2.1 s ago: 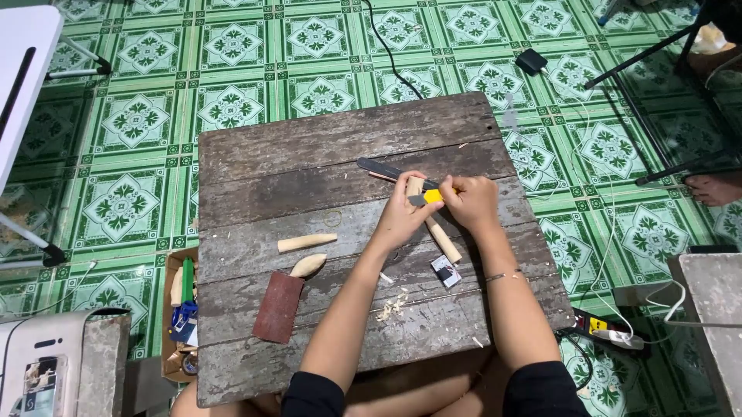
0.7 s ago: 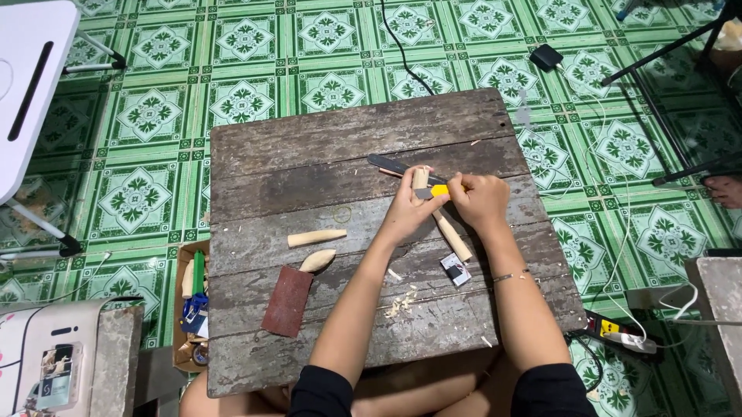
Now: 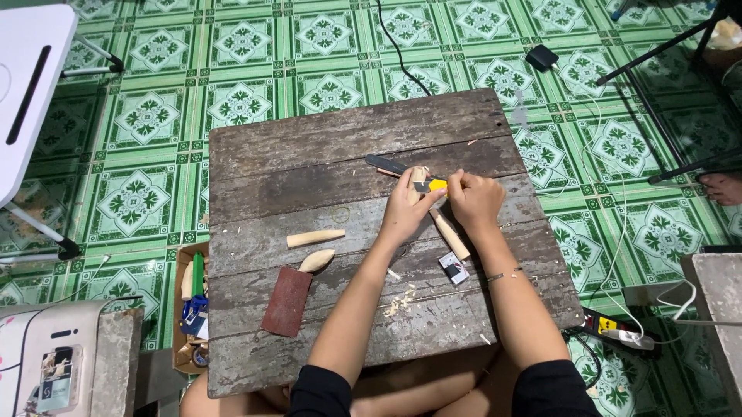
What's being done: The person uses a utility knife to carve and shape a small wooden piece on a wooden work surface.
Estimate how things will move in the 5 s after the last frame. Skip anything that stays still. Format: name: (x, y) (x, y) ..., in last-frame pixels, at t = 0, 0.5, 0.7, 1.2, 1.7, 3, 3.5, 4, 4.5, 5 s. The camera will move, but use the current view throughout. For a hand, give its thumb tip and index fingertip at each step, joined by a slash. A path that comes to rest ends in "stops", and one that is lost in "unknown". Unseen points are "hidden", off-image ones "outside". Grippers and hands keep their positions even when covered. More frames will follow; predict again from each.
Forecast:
yellow utility knife: (438, 185) (440, 176) (453, 172) (440, 184) (446, 173) (442, 180) (439, 187) (441, 184) (451, 174) (439, 185)
left hand: (447, 190)/(430, 172) (443, 184)/(431, 183) (449, 186)/(425, 171) (451, 188)/(431, 170) (447, 185)/(426, 172) (416, 173)/(430, 164) (449, 190)/(439, 171) stops
right hand: (459, 172)/(462, 198) (462, 167)/(459, 193) (471, 165)/(466, 190) (460, 169)/(464, 195) (466, 165)/(462, 192) (459, 167)/(459, 193) (460, 170)/(464, 196) (464, 167)/(463, 195) (472, 164)/(467, 190) (459, 168)/(460, 199)

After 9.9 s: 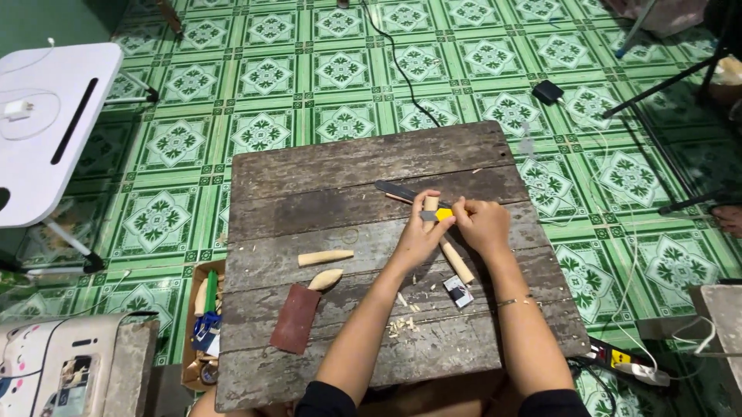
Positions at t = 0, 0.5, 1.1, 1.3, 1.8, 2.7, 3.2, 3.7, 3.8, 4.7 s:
short pale wooden peg: (430, 211) (426, 208) (405, 206) (419, 210) (430, 213) stops
left hand: (455, 213)/(440, 189) (457, 215)/(430, 183) (425, 205)/(400, 180) (448, 217)/(420, 184) (452, 224)/(442, 192) (453, 221)/(441, 190) stops

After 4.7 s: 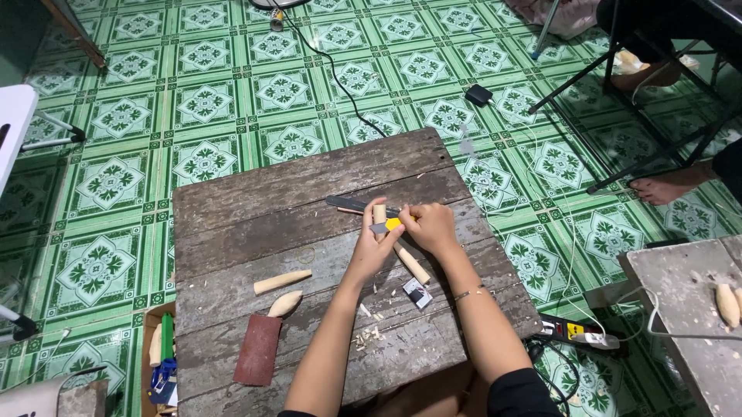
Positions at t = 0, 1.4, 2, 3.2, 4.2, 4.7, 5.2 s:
left hand: (403, 227)/(386, 199) (404, 226)/(387, 200) (405, 227)/(388, 201) (404, 225)/(388, 202) (403, 221)/(387, 209) (403, 227)/(385, 201) (403, 225)/(386, 214)

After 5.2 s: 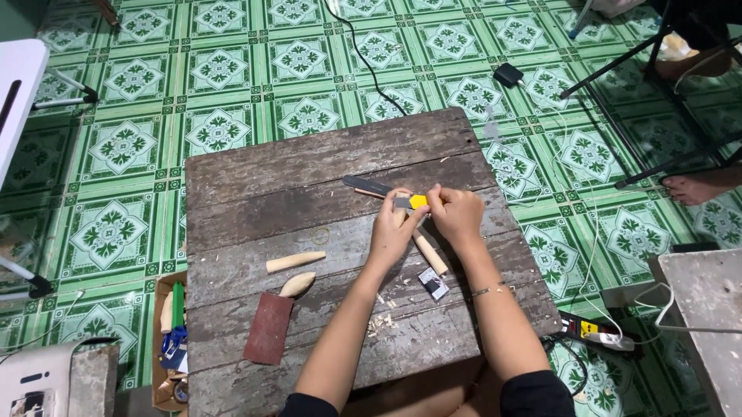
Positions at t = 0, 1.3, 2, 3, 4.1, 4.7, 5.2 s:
yellow utility knife: (419, 202) (417, 214) (420, 212) (430, 196) (446, 189) (419, 208) (419, 205)
left hand: (429, 209)/(412, 196) (425, 218)/(408, 191) (428, 217)/(411, 190) (430, 208)/(406, 190) (407, 200)/(410, 188) (425, 215)/(406, 173) (423, 212)/(408, 180)
right hand: (437, 188)/(439, 212) (430, 196)/(439, 218) (435, 195)/(441, 218) (447, 187)/(447, 210) (464, 181)/(453, 206) (435, 192)/(443, 212) (436, 190)/(444, 211)

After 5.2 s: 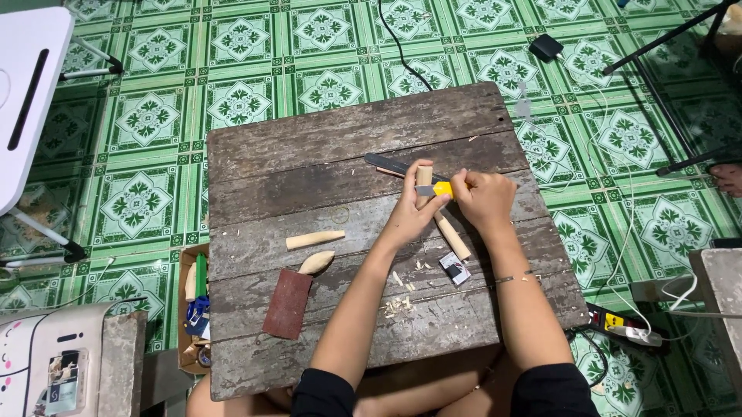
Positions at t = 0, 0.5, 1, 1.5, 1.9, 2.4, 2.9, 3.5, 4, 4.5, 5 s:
yellow utility knife: (443, 189) (442, 192) (447, 187) (443, 188) (439, 191) (441, 183) (438, 194) (438, 191) (441, 188) (444, 186) (456, 176)
left hand: (447, 196)/(432, 162) (446, 199)/(426, 161) (458, 192)/(438, 169) (455, 196)/(435, 164) (455, 195)/(438, 167) (451, 189)/(432, 176) (450, 198)/(437, 168) (449, 197)/(435, 171) (453, 195)/(436, 174) (456, 192)/(423, 176) (452, 193)/(422, 169)
right hand: (461, 174)/(468, 196) (459, 178)/(465, 201) (470, 171)/(472, 198) (463, 172)/(465, 197) (459, 174)/(467, 197) (462, 170)/(465, 196) (456, 177)/(460, 200) (458, 175)/(464, 198) (461, 173)/(466, 197) (465, 171)/(467, 196) (477, 166)/(471, 193)

